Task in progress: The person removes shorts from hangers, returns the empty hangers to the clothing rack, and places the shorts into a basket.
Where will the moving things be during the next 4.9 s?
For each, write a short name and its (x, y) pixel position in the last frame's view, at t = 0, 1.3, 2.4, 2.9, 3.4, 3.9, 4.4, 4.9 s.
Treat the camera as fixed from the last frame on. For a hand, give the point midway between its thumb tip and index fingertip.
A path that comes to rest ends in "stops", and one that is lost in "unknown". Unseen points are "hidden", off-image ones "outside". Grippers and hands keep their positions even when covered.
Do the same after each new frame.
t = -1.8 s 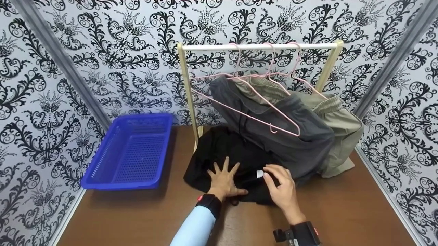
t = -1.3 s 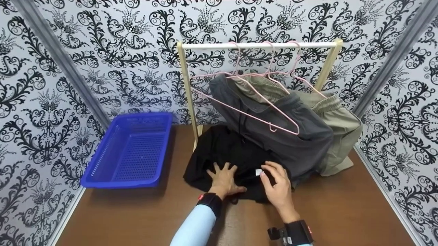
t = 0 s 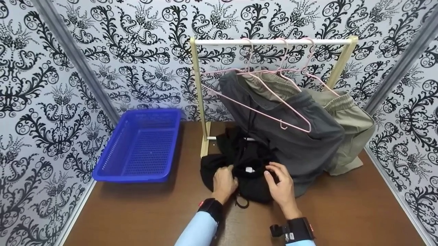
black shorts: (240, 165) (238, 163) (212, 136) (193, 121) (170, 110) (155, 110) (138, 117) (133, 144)
left hand: (235, 173) (224, 160) (196, 131) (174, 114) (150, 105) (131, 104) (119, 113) (127, 137)
right hand: (268, 172) (274, 167) (271, 166) (270, 164) (268, 160) (268, 163) (268, 165) (269, 167)

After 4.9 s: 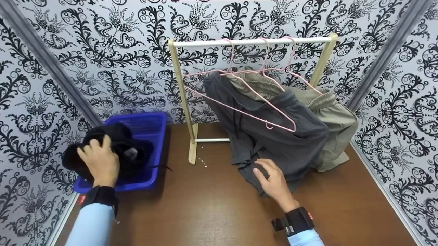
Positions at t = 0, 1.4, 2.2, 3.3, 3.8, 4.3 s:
black shorts: (115, 153) (127, 155) (125, 154) (123, 160) stops
left hand: (108, 145) (141, 168) (144, 165) (190, 144) (204, 139) (214, 133)
right hand: (256, 168) (260, 170) (264, 166) (279, 149) (285, 142) (292, 131)

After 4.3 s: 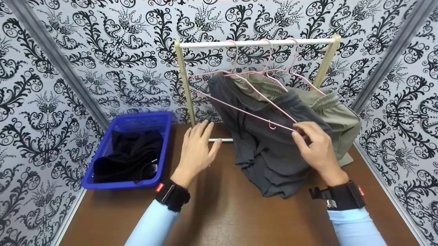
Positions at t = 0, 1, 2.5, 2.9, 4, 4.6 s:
pink hanger: (266, 77) (266, 77) (266, 78) (267, 77) (276, 76) (277, 79)
left hand: (217, 132) (229, 127) (233, 131) (232, 133) (229, 138) (229, 139)
right hand: (294, 131) (312, 115) (313, 116) (316, 115) (323, 117) (322, 123)

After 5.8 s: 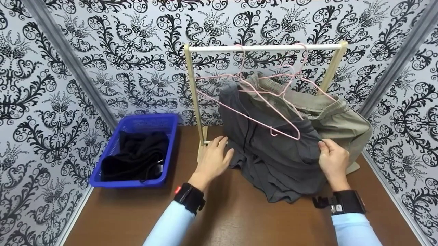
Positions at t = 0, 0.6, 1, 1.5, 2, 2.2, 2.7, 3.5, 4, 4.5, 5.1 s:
dark gray shorts: (275, 146) (271, 154) (268, 159) (264, 163) (260, 167) (258, 169) (256, 168) stops
pink hanger: (279, 101) (274, 113) (271, 122) (266, 130) (258, 142) (255, 145) (251, 149) (250, 144) (251, 145) (253, 147) (255, 149)
left hand: (231, 145) (230, 147) (229, 149) (226, 151) (220, 152) (218, 153) (218, 151) (211, 144) (209, 142) (207, 147) (203, 148)
right hand: (321, 143) (318, 154) (314, 163) (308, 169) (302, 178) (301, 178) (297, 182) (301, 171) (302, 170) stops

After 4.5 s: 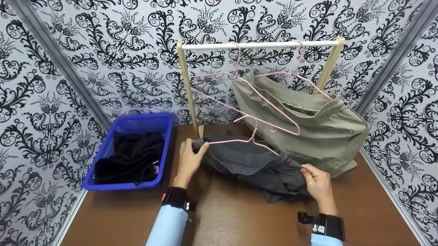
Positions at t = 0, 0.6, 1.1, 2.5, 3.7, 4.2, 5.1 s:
pink hanger: (250, 147) (251, 148) (254, 149) (255, 147) (256, 148) (255, 147) (259, 146)
left hand: (203, 147) (199, 148) (193, 147) (187, 145) (185, 147) (187, 148) (189, 152)
right hand: (302, 170) (302, 168) (303, 168) (308, 182) (311, 184) stops

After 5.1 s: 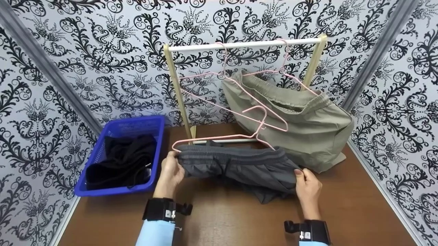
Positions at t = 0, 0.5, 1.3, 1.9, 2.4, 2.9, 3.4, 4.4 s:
pink hanger: (250, 143) (250, 143) (254, 134) (249, 134) (243, 133) (238, 135) (236, 136) (232, 139)
left hand: (181, 153) (183, 150) (183, 151) (190, 150) (193, 152) (194, 153) (197, 154) (211, 141)
right hand: (302, 179) (302, 179) (300, 176) (297, 174) (294, 173) (293, 174) (292, 174) (288, 175)

